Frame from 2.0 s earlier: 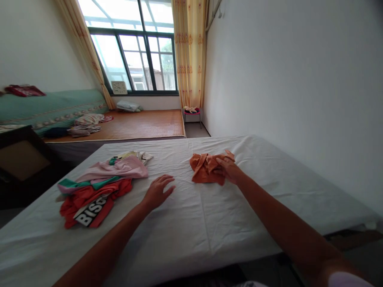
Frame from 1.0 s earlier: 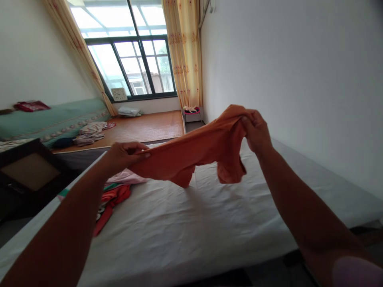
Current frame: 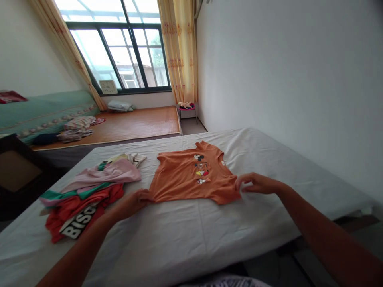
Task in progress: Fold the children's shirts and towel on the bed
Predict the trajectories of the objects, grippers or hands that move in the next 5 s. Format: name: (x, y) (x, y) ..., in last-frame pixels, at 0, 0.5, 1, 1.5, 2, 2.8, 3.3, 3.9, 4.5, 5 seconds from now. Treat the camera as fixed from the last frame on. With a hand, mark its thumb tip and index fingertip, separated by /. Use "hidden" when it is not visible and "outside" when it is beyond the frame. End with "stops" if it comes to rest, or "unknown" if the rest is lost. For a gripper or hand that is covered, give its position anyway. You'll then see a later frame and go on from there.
orange cartoon-print T-shirt: (193, 174) (190, 177) (190, 177) (191, 175) (189, 176) (187, 165) (189, 172) (189, 171) (186, 172) (189, 173)
left hand: (151, 201)/(154, 201) (160, 167)/(161, 162) (162, 163)/(166, 160) (169, 188)/(174, 178) (148, 210)/(154, 206) (158, 173)/(158, 166) (153, 187)/(155, 187) (174, 185)/(176, 177) (162, 180)/(162, 173) (160, 174)/(160, 176)
right hand: (243, 187)/(239, 185) (213, 160)/(210, 157) (215, 160)/(213, 155) (217, 169)/(211, 163) (240, 198)/(231, 193) (220, 163)/(221, 159) (229, 167)/(232, 171) (206, 178)/(201, 170) (214, 170)/(212, 162) (211, 156)/(210, 155)

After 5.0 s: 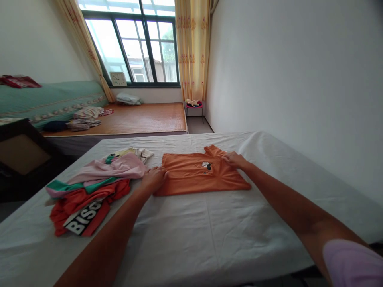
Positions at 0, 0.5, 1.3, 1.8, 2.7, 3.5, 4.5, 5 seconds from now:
orange cartoon-print T-shirt: (197, 173) (196, 174) (199, 178) (198, 177) (196, 177) (207, 177) (227, 173) (221, 173)
left hand: (168, 172)/(167, 174) (167, 155)/(169, 153) (161, 173)/(166, 172) (177, 172)/(178, 167) (166, 170)/(164, 165) (169, 167)/(166, 167) (214, 162)/(214, 156) (214, 177)/(212, 167)
right hand: (221, 158)/(220, 157) (215, 149)/(216, 146) (239, 172)/(236, 173) (221, 166)/(216, 163) (216, 176)/(212, 168) (240, 156)/(234, 158) (239, 156)/(236, 151) (228, 165)/(231, 158)

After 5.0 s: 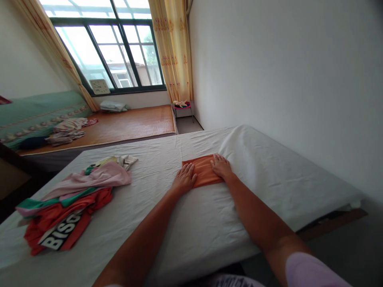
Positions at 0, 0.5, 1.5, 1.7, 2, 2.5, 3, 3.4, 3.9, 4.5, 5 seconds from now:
orange cartoon-print T-shirt: (203, 171) (200, 172) (249, 157) stops
light pink T-shirt: (97, 179) (97, 179) (97, 179) (97, 179) (97, 179) (99, 168) (168, 166) (180, 170) (177, 166) (176, 166) (177, 175)
left hand: (196, 175)/(194, 166) (195, 175)/(195, 167) (195, 176)/(195, 168) (192, 179)/(192, 170) (152, 182)/(156, 176) (89, 161)/(92, 162) (151, 155)/(154, 151) (158, 186)/(161, 179) (139, 173)/(140, 172) (123, 147)/(123, 144) (163, 185)/(167, 185)
right hand: (210, 161)/(213, 155) (211, 162)/(211, 158) (217, 159)/(215, 153) (203, 170)/(202, 163) (208, 171)/(205, 164) (209, 170)/(206, 165) (216, 161)/(213, 159) (208, 167)/(206, 156) (207, 146)/(205, 146) (210, 127)/(214, 122) (189, 163)/(189, 160)

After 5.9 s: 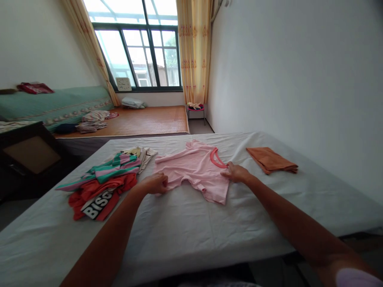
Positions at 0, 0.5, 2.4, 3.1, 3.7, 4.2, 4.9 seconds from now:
light pink T-shirt: (194, 168) (201, 171) (195, 164) (197, 172) (201, 172) (203, 172) (200, 167)
left hand: (165, 190)/(166, 187) (152, 166)/(154, 165) (166, 166)/(164, 161) (171, 168)/(174, 166) (203, 165)/(205, 160) (199, 166)/(202, 160) (204, 172)/(210, 173)
right hand: (222, 173)/(227, 165) (242, 159)/(237, 160) (225, 166)/(226, 163) (224, 178)/(229, 177) (222, 166)/(220, 162) (226, 167)/(221, 159) (228, 169)/(223, 169)

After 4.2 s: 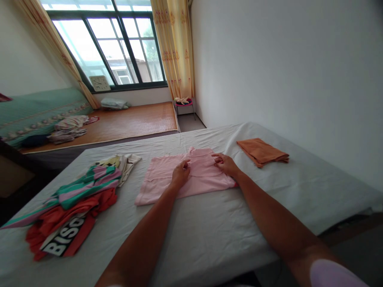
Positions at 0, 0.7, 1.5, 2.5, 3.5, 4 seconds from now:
light pink T-shirt: (193, 175) (189, 170) (188, 175) (185, 180) (191, 180) (187, 180)
left hand: (188, 169)/(191, 161) (194, 175)/(200, 176) (165, 160)/(170, 156) (149, 173)/(154, 170) (192, 182)/(196, 179) (178, 175)/(178, 168)
right hand: (217, 166)/(211, 157) (219, 168)/(214, 168) (205, 150)/(209, 150) (219, 166)/(210, 164) (216, 172)/(213, 171) (208, 174)/(202, 167)

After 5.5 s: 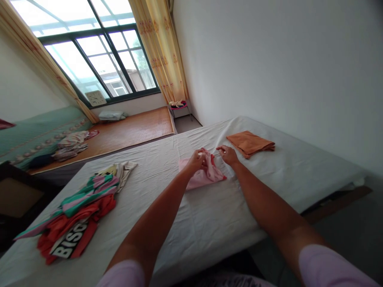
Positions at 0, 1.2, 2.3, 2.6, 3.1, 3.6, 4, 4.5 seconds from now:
light pink T-shirt: (202, 172) (197, 174) (236, 150) (246, 144) stops
green and pink striped garment: (83, 197) (83, 197) (83, 197) (83, 197) (83, 197) (87, 196) (109, 188) (124, 184)
left hand: (206, 153)/(204, 152) (190, 178)/(191, 170) (182, 174)/(184, 168) (187, 179)/(189, 172) (144, 181)/(147, 180) (81, 196)/(77, 195) (172, 167)/(175, 166) (105, 186)/(105, 184)
right hand: (221, 150)/(217, 149) (206, 165)/(207, 163) unknown

